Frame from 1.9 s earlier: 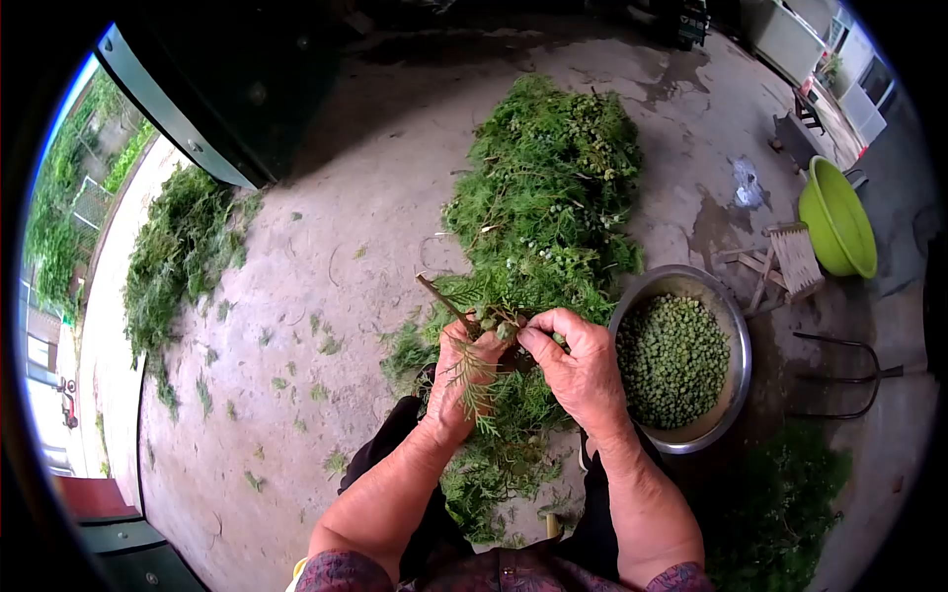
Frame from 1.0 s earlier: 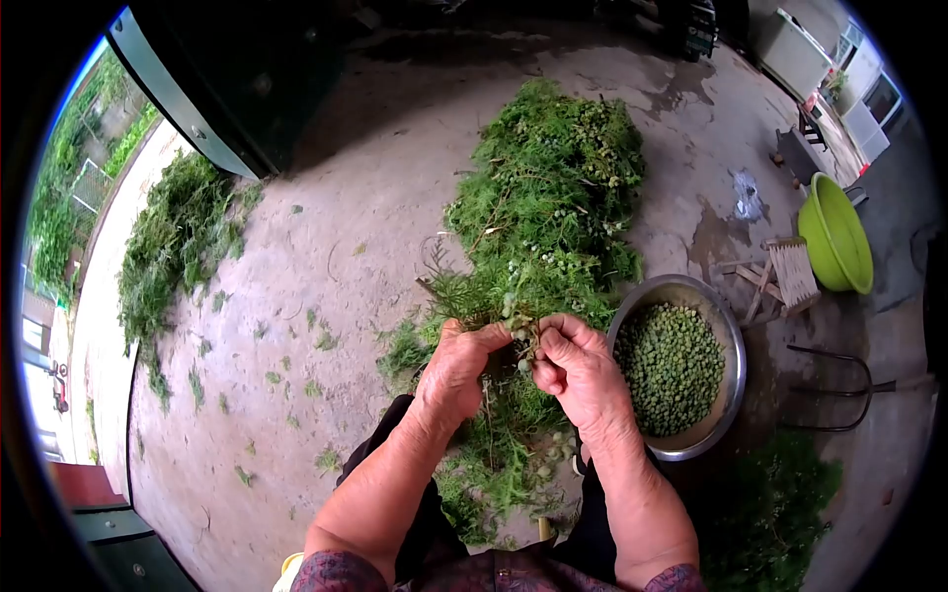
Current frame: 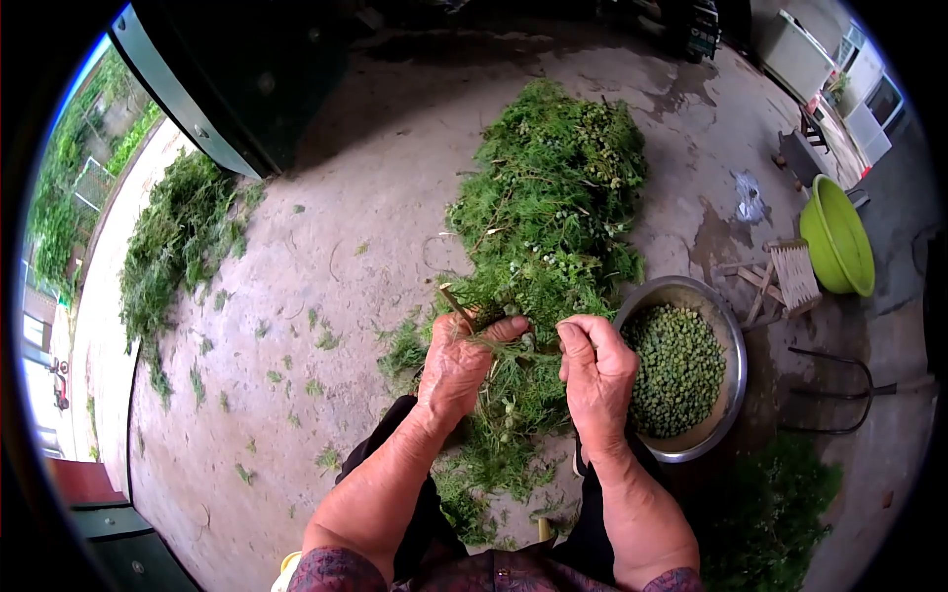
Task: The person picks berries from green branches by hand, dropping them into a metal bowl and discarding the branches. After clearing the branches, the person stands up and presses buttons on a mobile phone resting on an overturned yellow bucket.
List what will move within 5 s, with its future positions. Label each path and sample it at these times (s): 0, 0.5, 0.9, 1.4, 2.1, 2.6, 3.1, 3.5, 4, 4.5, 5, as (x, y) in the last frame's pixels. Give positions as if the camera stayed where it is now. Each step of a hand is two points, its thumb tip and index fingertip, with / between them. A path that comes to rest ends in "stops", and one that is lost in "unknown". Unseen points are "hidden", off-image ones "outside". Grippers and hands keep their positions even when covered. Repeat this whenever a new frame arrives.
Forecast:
short green cypress sprig with berries: (492, 334) (496, 344) (501, 341) (511, 340) (513, 348) (513, 348) (511, 353) (507, 345) (517, 334) (516, 331) (507, 329)
left hand: (522, 318)/(522, 313) (536, 337)/(535, 327) (535, 350)/(532, 347) (530, 346)/(528, 345) (540, 365)/(540, 353) (531, 365)/(531, 358) (537, 361)/(530, 360) (537, 329)/(533, 337) (532, 313)/(539, 320) (539, 320)/(544, 311) (527, 321)/(530, 320)
right hand: (559, 328)/(564, 324) (551, 327)/(547, 325) (564, 320)/(557, 322) (535, 340)/(540, 316) (582, 318)/(569, 316) (562, 339)/(562, 328) (625, 303)/(621, 299) (734, 341)/(752, 335) (564, 358)/(560, 341) (551, 354)/(562, 332) (611, 323)/(606, 314)

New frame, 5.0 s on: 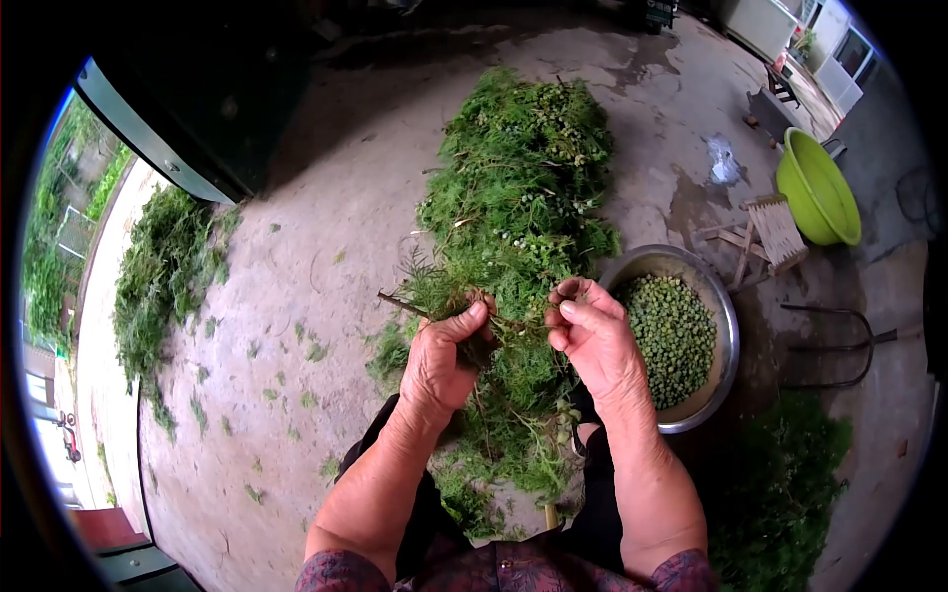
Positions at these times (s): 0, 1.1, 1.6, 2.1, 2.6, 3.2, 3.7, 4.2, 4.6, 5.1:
short green cypress sprig with berries: (462, 314) (483, 326) (476, 314) (469, 313) (473, 314) (471, 324) (468, 325) (466, 332) (466, 324) (474, 321)
left hand: (480, 303)/(485, 302) (519, 335)/(516, 328) (507, 324)/(501, 322) (505, 319)/(501, 317) (503, 314)/(501, 318) (478, 303)/(488, 307) (473, 293)/(480, 309) (446, 295)/(456, 313) (493, 316)/(494, 312) (514, 329)/(513, 322)
right hand: (568, 295)/(561, 287) (552, 304)/(545, 312) (543, 309)/(534, 303) (580, 290)/(569, 290) (535, 322)/(529, 316) (535, 334)/(533, 318) (563, 316)/(555, 304) (541, 340)/(532, 346) (519, 340)/(517, 337) (554, 330)/(559, 310)

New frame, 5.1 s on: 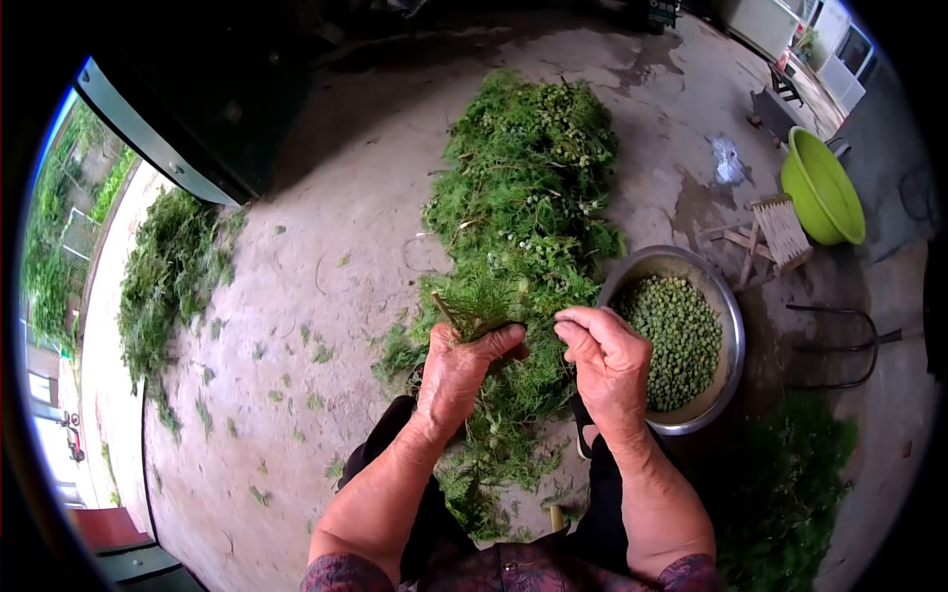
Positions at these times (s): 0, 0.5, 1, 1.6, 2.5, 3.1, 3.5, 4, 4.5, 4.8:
short green cypress sprig with berries: (480, 323) (484, 329) (486, 329) (490, 334) (464, 338) (424, 339) (465, 344) (505, 354) (498, 350) (495, 348)
left hand: (520, 330)/(518, 323) (522, 340)/(509, 362) (521, 339)/(505, 368) (524, 345)/(503, 381) (478, 329)/(481, 365) (387, 281)/(404, 287) (488, 333)/(484, 316) (546, 371)/(547, 336) (543, 363)/(534, 324) (536, 361)/(526, 331)
right hand: (559, 331)/(565, 311) (597, 285)/(580, 298) (559, 315)/(551, 308) (562, 319)/(548, 323) (609, 316)/(610, 309) (545, 395)/(532, 376) (562, 348)/(556, 331) (548, 338)/(549, 314) (542, 321)/(540, 309) (543, 319)/(531, 305)

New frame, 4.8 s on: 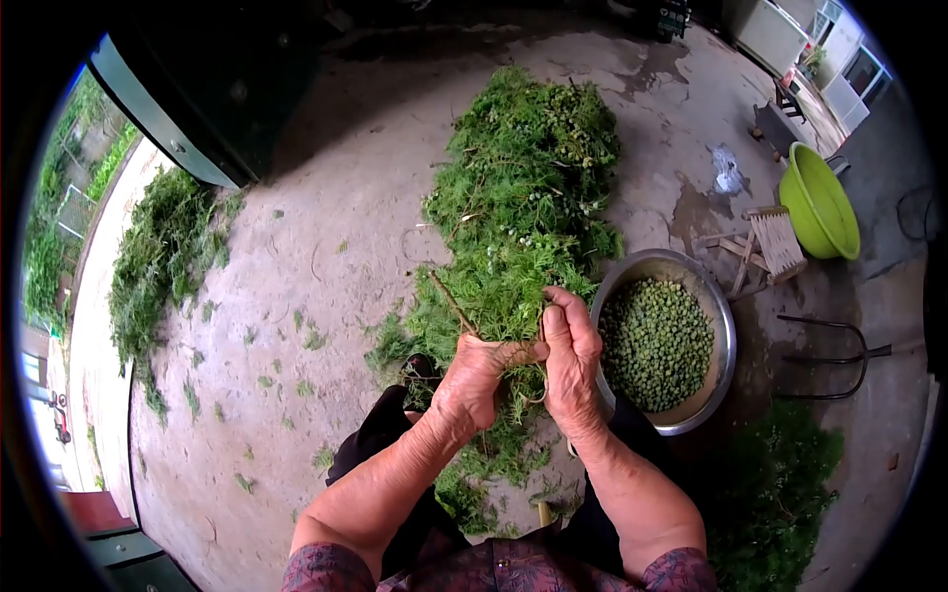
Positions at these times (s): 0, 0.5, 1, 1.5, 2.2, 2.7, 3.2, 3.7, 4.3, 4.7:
short green cypress sprig with berries: (504, 334) (506, 330) (505, 326) (505, 336) (486, 518) (471, 591) outside (497, 572) (479, 538) (454, 516)
left hand: (544, 349)/(534, 320) (530, 337)/(531, 327) (539, 339)/(524, 314) (534, 336)/(522, 338) (516, 529)/(510, 518) outside/(492, 585) outside/(493, 591) (512, 581)/(502, 578) (497, 547)/(502, 516) (435, 489)/(442, 491)
right hand: (553, 308)/(540, 294) (606, 305)/(606, 292) (581, 308)/(562, 316) (591, 319)/(573, 334) (550, 499)/(547, 478) outside/(521, 571) outside/(516, 577) (551, 560)/(537, 559) (736, 391)/(722, 377) (653, 415)/(643, 415)

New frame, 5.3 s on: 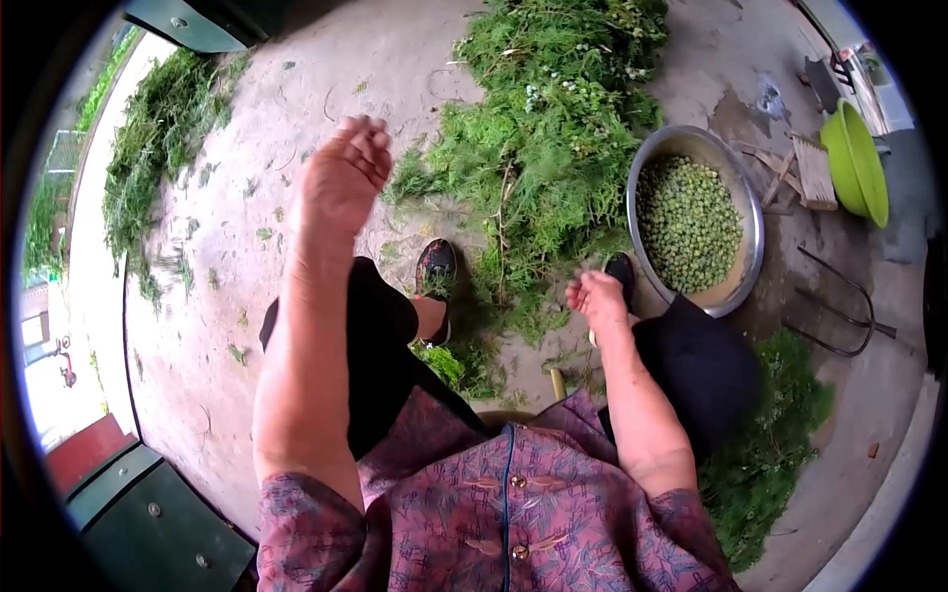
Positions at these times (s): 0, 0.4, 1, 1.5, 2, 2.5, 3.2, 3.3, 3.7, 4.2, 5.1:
long forked cypress branch: (511, 185) (511, 185) (558, 156) (559, 100) (474, 234) (442, 257) (467, 291) (473, 302) (531, 325) (524, 354) (552, 363)
left hand: (349, 122)/(366, 121) (369, 70)/(388, 70) (334, 88)/(350, 79) (550, 260)/(508, 197) (517, 259)/(530, 231) (420, 253)/(459, 238) (466, 286)/(483, 283) (465, 299)/(490, 306) (551, 380)/(510, 376) (540, 360)/(538, 313) (527, 388)/(557, 354)
right hand: (585, 273)/(576, 272) (506, 270)/(517, 256) (567, 228)/(564, 230) (601, 259)/(611, 245) (514, 336)/(511, 319) (554, 345)/(565, 322) (614, 332)/(612, 314) (609, 332)/(619, 309) (593, 358)/(600, 341) (525, 412)/(530, 384) (619, 409)/(631, 389)

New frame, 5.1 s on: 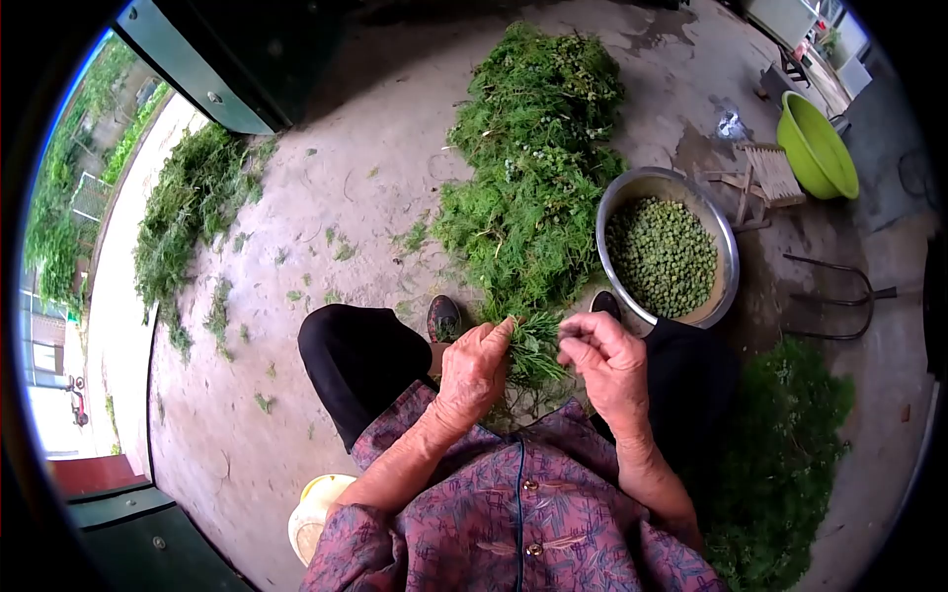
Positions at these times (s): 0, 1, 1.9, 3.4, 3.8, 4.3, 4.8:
long forked cypress branch: (524, 349) (521, 380) (513, 364) (605, 303) (613, 279) (529, 396) (159, 70)
left hand: (498, 356)/(513, 320) (503, 370)/(501, 366) (500, 341)/(510, 340) (486, 332)/(482, 280) (514, 349)/(516, 333) (536, 392)/(540, 378) (81, 268)/(100, 268)
right hand: (562, 348)/(566, 328) (532, 355)/(539, 338) (552, 334)/(552, 322) (677, 249)/(645, 251) (693, 224)/(684, 217) (723, 270)/(729, 263) (728, 259)/(727, 255)

